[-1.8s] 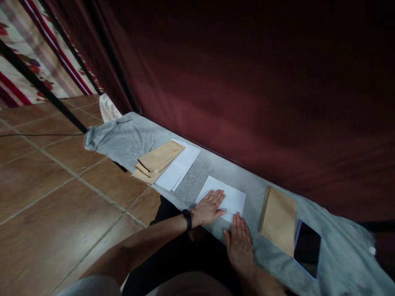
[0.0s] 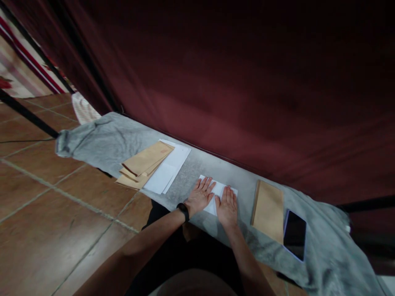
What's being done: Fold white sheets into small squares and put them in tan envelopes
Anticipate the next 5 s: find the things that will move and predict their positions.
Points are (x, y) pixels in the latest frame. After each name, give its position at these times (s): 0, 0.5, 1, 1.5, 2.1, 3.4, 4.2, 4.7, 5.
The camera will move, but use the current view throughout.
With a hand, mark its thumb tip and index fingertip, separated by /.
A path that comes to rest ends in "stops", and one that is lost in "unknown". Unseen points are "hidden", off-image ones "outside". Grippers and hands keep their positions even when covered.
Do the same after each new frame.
left hand: (213, 195)/(215, 184) (213, 194)/(213, 181) (204, 193)/(202, 180) (201, 197)/(199, 184) (200, 192)/(198, 184) (202, 193)/(203, 176) (213, 199)/(218, 189) (211, 191)/(211, 179) (215, 191)/(212, 180)

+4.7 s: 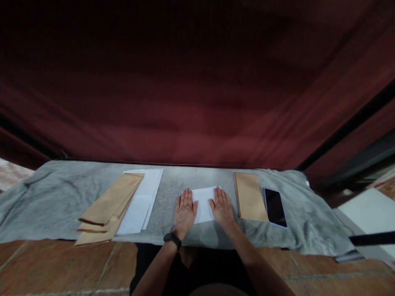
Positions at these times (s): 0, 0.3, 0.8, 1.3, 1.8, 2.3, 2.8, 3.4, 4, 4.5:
left hand: (194, 204)/(191, 192) (198, 202)/(192, 193) (213, 220)/(212, 205) (213, 221)/(211, 206) (208, 215)/(210, 202) (201, 201)/(200, 189) (218, 204)/(219, 193) (223, 213)/(225, 201) (222, 237)/(225, 218) (217, 242)/(219, 224)
right hand: (211, 201)/(215, 190) (215, 206)/(220, 194) (220, 202)/(218, 193) (217, 191)/(215, 188) (211, 208)/(211, 197) (214, 211)/(218, 197) (219, 218)/(220, 204) (229, 225)/(222, 216) (226, 226)/(224, 215) (216, 225)/(212, 212)

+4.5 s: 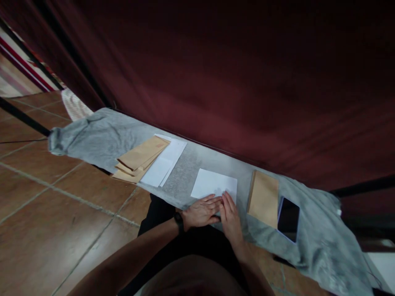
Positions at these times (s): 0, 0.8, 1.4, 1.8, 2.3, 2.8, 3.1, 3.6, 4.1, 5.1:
folded white paper sheet: (214, 189) (214, 189) (214, 189) (214, 189) (215, 189) (215, 166) (215, 166) (219, 168) (213, 193) (212, 195)
left hand: (219, 222)/(225, 208) (200, 200)/(200, 186) (213, 185)/(214, 175) (202, 183)/(200, 172) (202, 183)/(201, 173) (189, 169)/(186, 161) (207, 169)/(210, 168) (207, 176)/(210, 175) (199, 197)/(211, 191) (212, 187)/(213, 176)
right hand: (223, 208)/(222, 195) (221, 213)/(229, 200) (219, 185)/(221, 176) (225, 182)/(227, 175) (219, 174)/(219, 172) (224, 158)/(224, 162) (229, 158)/(229, 164) (237, 176)/(233, 174) (231, 214)/(220, 200) (227, 217)/(218, 202)

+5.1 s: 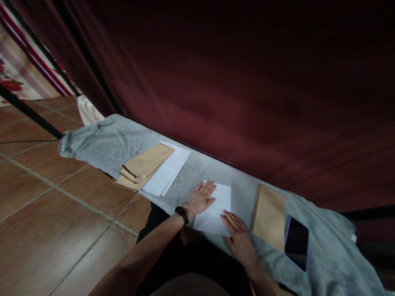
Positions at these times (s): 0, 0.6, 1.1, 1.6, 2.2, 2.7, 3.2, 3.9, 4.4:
folded white paper sheet: (214, 209) (214, 209) (214, 209) (217, 196) (217, 207) (220, 199) stops
left hand: (214, 200)/(216, 187) (199, 228)/(208, 214) (200, 227)/(208, 220) (204, 199)/(205, 199) (202, 214)/(206, 215) (207, 195)/(208, 196) (208, 193)/(206, 193) stops
right hand: (230, 234)/(221, 216) (230, 234)/(221, 217) (231, 231)/(222, 221) (231, 210)/(228, 209) (229, 224)/(224, 221) (234, 208)/(231, 210) (233, 207)/(233, 208) (225, 206)/(226, 197) (223, 208)/(227, 197)

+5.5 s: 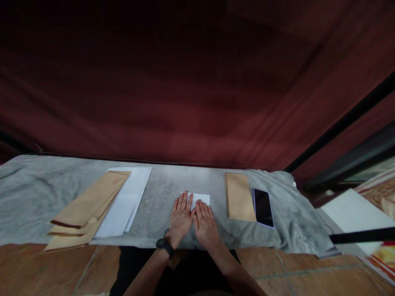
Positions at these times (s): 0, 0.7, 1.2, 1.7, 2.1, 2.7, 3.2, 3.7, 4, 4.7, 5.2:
folded white paper sheet: (195, 206) (195, 206) (193, 206) (198, 195) (193, 200) (195, 205) stops
left hand: (193, 209)/(191, 197) (183, 208)/(180, 195) (189, 219)/(196, 210) (188, 207)/(192, 205) (184, 205)/(180, 203) (180, 210)/(182, 200) (189, 208)/(192, 198) (196, 209)/(191, 196) (195, 208)/(191, 195) (198, 210)/(198, 197) (186, 219)/(190, 209)
right hand: (197, 216)/(197, 203) (203, 218)/(206, 204) (206, 213)/(205, 203) (215, 202)/(213, 195) (205, 203)/(202, 204) (210, 202)/(208, 195) (199, 211)/(198, 199) (206, 211)/(206, 198) (206, 222)/(205, 208) (209, 227)/(207, 214) (207, 221)/(204, 209)

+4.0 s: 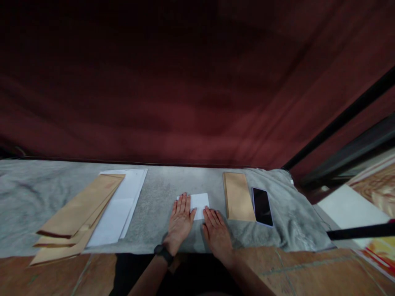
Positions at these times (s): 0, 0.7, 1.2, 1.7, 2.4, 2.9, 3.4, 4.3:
left hand: (194, 210)/(190, 197) (197, 212)/(196, 198) (185, 222)/(189, 211) (184, 217)/(189, 213) (183, 211)/(178, 197) (182, 211)/(185, 199) (195, 212)/(190, 198) (206, 229)/(207, 212)
right hand: (205, 224)/(203, 210) (208, 229)/(206, 216) (206, 223)/(203, 210) (207, 218)/(203, 210) (208, 198)/(207, 197) (202, 206)/(201, 197) (203, 214)/(204, 200) (209, 229)/(206, 214)

